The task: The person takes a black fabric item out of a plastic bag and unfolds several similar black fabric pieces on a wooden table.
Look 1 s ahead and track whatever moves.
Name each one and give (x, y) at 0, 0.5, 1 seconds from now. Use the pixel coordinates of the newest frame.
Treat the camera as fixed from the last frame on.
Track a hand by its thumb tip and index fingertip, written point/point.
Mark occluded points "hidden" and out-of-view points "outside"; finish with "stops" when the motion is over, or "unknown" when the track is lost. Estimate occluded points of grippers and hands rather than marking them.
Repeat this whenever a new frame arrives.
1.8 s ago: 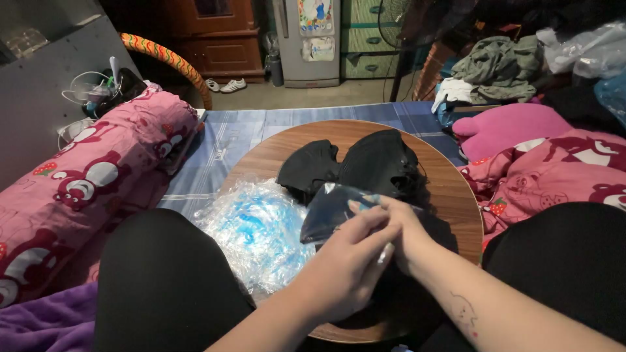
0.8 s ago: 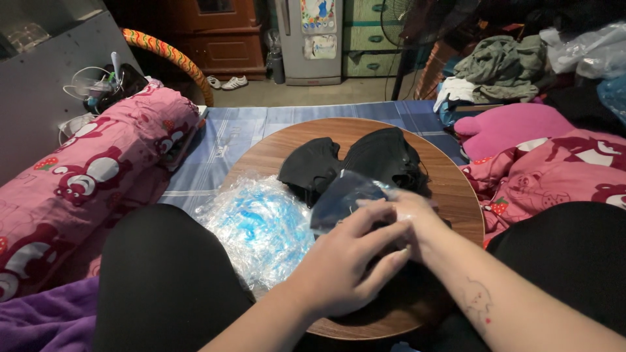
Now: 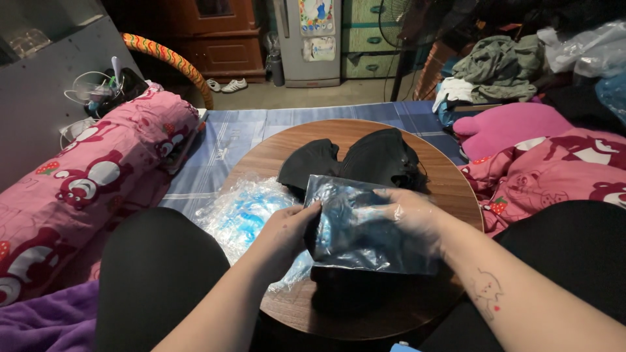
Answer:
clear plastic bag: (370, 225) (352, 207) (333, 191)
bundle of black face masks: (347, 224) (337, 209) (319, 194)
left hand: (322, 207)/(324, 220) (309, 193)/(316, 207) (302, 192)/(303, 188)
right hand: (339, 225)/(345, 201) (372, 177)/(371, 190) (348, 224)/(345, 204)

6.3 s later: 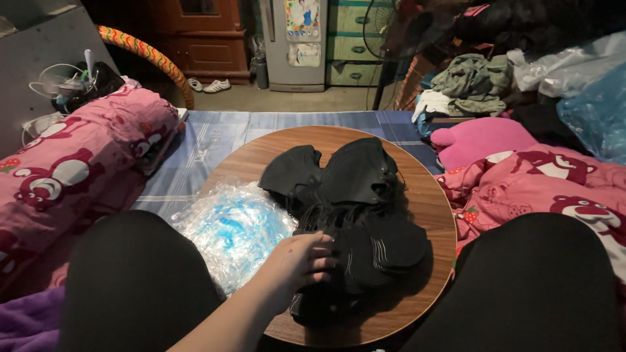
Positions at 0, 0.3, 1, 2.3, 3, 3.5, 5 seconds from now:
black face mask: (399, 241) (399, 241) (399, 241) (344, 230) (337, 199) (354, 225) (357, 221)
left hand: (324, 235)/(335, 242) (318, 233)/(326, 235) (321, 233)/(326, 236) (332, 245)/(337, 229) (319, 215)/(322, 211) (297, 224)/(303, 219) (303, 209)/(320, 223)

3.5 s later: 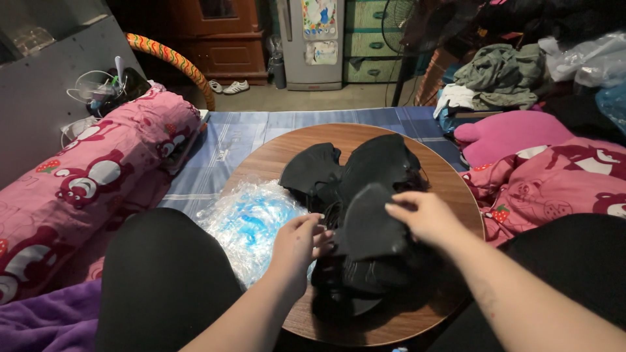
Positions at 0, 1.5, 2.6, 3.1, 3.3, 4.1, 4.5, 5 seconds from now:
black face mask: (372, 223) (375, 218) (341, 219) (322, 215) (326, 216) (324, 213) (325, 215) (330, 215)
black face mask: hidden hidden hidden (377, 225) (378, 224) (381, 222) (386, 212) (393, 201)
left hand: (314, 220)/(321, 216) (320, 206)/(337, 220) (310, 201)/(330, 212) (308, 202)/(327, 209) (314, 205)/(335, 212) (311, 205)/(330, 211) (312, 204)/(335, 211) (319, 206)/(333, 208)
right hand: (387, 207)/(391, 198) (390, 183)/(391, 192) (369, 199)/(372, 202) (372, 233)/(387, 214) (373, 237)/(390, 209) (380, 225)/(395, 208) (391, 198)/(396, 193) (405, 169)/(412, 168)

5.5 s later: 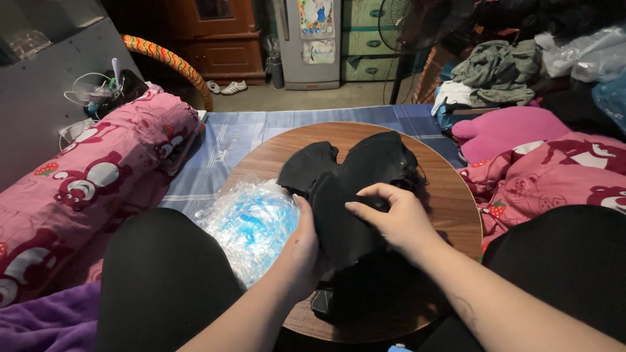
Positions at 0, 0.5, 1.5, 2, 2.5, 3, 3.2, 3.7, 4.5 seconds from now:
black face mask: hidden hidden hidden (375, 232) (375, 222) (380, 218) (381, 215) (387, 194) (353, 210)
left hand: (300, 192)/(348, 201) (335, 204)/(353, 217) (337, 208)/(348, 224) (294, 198)/(314, 213) (300, 202)/(319, 214) (302, 205)/(320, 212) (303, 204)/(322, 216) (306, 204)/(326, 217) (316, 195)/(346, 224)
right hand: (349, 206)/(356, 202) (350, 204)/(357, 201) (345, 213)/(349, 206) (364, 209)/(374, 214) (370, 247)/(386, 205) (382, 215)/(390, 202) (382, 202)/(389, 201) (405, 174)/(406, 175) (365, 194)/(364, 184)

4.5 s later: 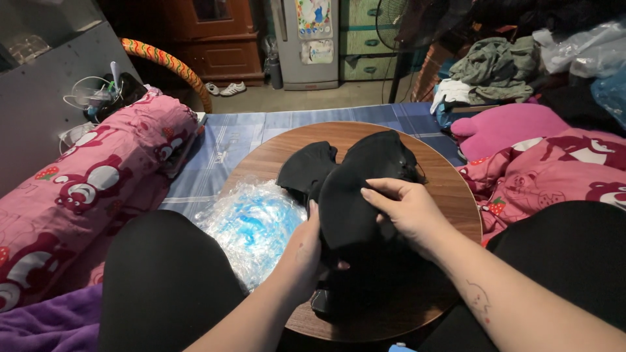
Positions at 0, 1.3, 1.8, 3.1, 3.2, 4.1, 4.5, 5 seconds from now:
black face mask: (352, 210) (346, 220) (344, 223) hidden hidden hidden hidden hidden
black face mask: hidden hidden hidden (373, 223) (373, 222) (385, 211) (385, 199) (351, 208)
left hand: (314, 195)/(345, 224) (339, 212)/(348, 227) (340, 210)/(350, 232) (298, 203)/(314, 218) (299, 203)/(316, 219) (299, 203)/(316, 219) (302, 200)/(317, 220) (308, 192)/(341, 223)
right hand: (364, 194)/(362, 184) (353, 200)/(352, 190) (352, 210)/(347, 194) (373, 244)/(391, 206) (373, 241)/(393, 205) (393, 194)/(399, 197) (398, 172)/(399, 170) (363, 191)/(361, 180)

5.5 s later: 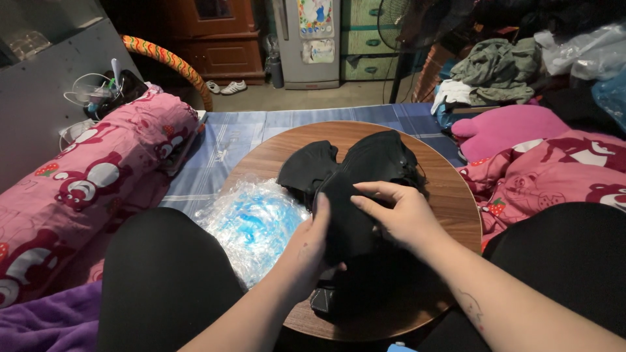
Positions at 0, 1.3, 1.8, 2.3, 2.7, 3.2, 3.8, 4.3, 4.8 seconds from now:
black face mask: hidden hidden (310, 208) (317, 210) (317, 210) (318, 211) (330, 210) (330, 210) hidden
black face mask: (347, 215) (334, 212) hidden hidden hidden hidden hidden hidden hidden
black face mask: hidden hidden (369, 225) (373, 223) (375, 222) (380, 218) (387, 207) (388, 200) (348, 213)
left hand: (323, 195)/(352, 217) (330, 208)/(337, 225) (301, 201)/(317, 208) (309, 205)/(319, 215) (309, 206)/(319, 213) (310, 207)/(321, 216) (327, 219)/(329, 223) (325, 213)/(329, 223) (306, 191)/(348, 211)
right hand: (355, 201)/(352, 190) (357, 221)/(353, 192) (367, 241)/(378, 210) (368, 249)/(390, 204) (374, 239)/(396, 203) (382, 210)/(396, 200) (399, 191)/(408, 185) (402, 174)/(412, 168) (353, 203)/(357, 190)

